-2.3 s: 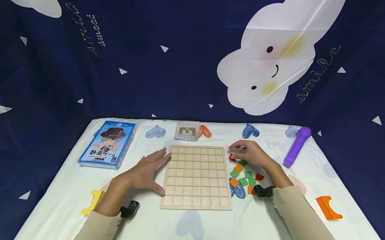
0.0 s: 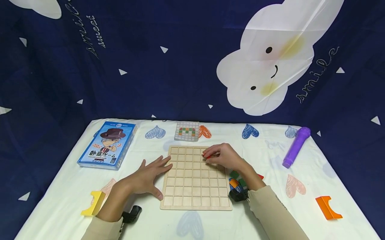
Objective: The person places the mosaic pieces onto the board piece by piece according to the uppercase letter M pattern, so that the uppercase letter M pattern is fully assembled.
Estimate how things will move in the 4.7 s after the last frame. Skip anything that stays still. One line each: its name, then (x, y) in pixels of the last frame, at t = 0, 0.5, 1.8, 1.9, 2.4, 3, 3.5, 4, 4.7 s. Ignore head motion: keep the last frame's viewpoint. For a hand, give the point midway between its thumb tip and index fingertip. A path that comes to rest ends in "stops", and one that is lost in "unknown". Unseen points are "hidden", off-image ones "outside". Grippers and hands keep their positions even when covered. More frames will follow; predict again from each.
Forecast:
red quarter-circle mosaic tile: (205, 157) (188, 164) (181, 166) stops
right hand: (201, 161) (185, 166) (178, 168) (178, 168) (176, 169) (178, 168) (177, 168) (184, 163) (217, 158)

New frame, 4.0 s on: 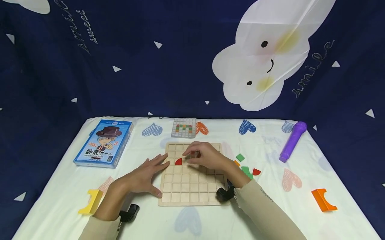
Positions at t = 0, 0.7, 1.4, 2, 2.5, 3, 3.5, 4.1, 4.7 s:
green square mosaic tile: (240, 157) (240, 157) (240, 157) (241, 158) (240, 158) (240, 155) (234, 152) (215, 155) (195, 157)
right hand: (181, 160) (214, 155) (234, 156) (235, 160) (236, 160) (236, 157) (230, 153) (211, 156) (190, 159)

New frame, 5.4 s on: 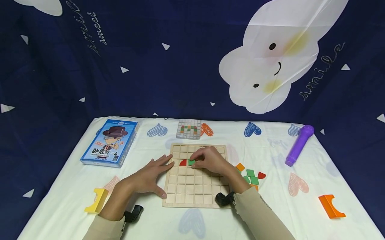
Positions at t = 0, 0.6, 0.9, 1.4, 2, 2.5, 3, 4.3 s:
right hand: (186, 165) (185, 166) (185, 166) (185, 166) (195, 159) (223, 153) (235, 162) (235, 169)

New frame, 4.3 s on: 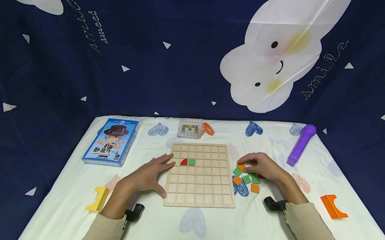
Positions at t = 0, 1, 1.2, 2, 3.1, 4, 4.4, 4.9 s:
orange square mosaic tile: (241, 167) (239, 158) (237, 158) (214, 159) (200, 162) stops
right hand: (237, 169) (235, 160) (232, 160) (210, 160) (195, 164) (194, 166) (196, 164) (214, 159)

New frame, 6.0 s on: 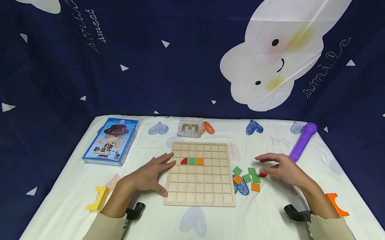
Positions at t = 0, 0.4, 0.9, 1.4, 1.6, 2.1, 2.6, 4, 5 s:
green square mosaic tile: (252, 171) (252, 171) (252, 171) (255, 172) (255, 169) (249, 164) (237, 162) (207, 161) (208, 161)
right hand: (255, 166) (252, 170) (249, 174) (250, 174) (250, 171) (245, 165) (233, 163) (203, 164) (203, 166)

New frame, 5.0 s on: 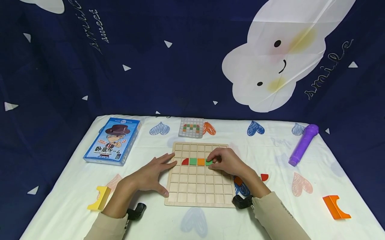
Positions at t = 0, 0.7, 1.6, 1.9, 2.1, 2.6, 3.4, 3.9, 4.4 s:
right hand: (204, 166) (204, 166) (228, 167) (241, 170) (250, 171) (260, 176) (259, 179) (261, 177) (257, 174)

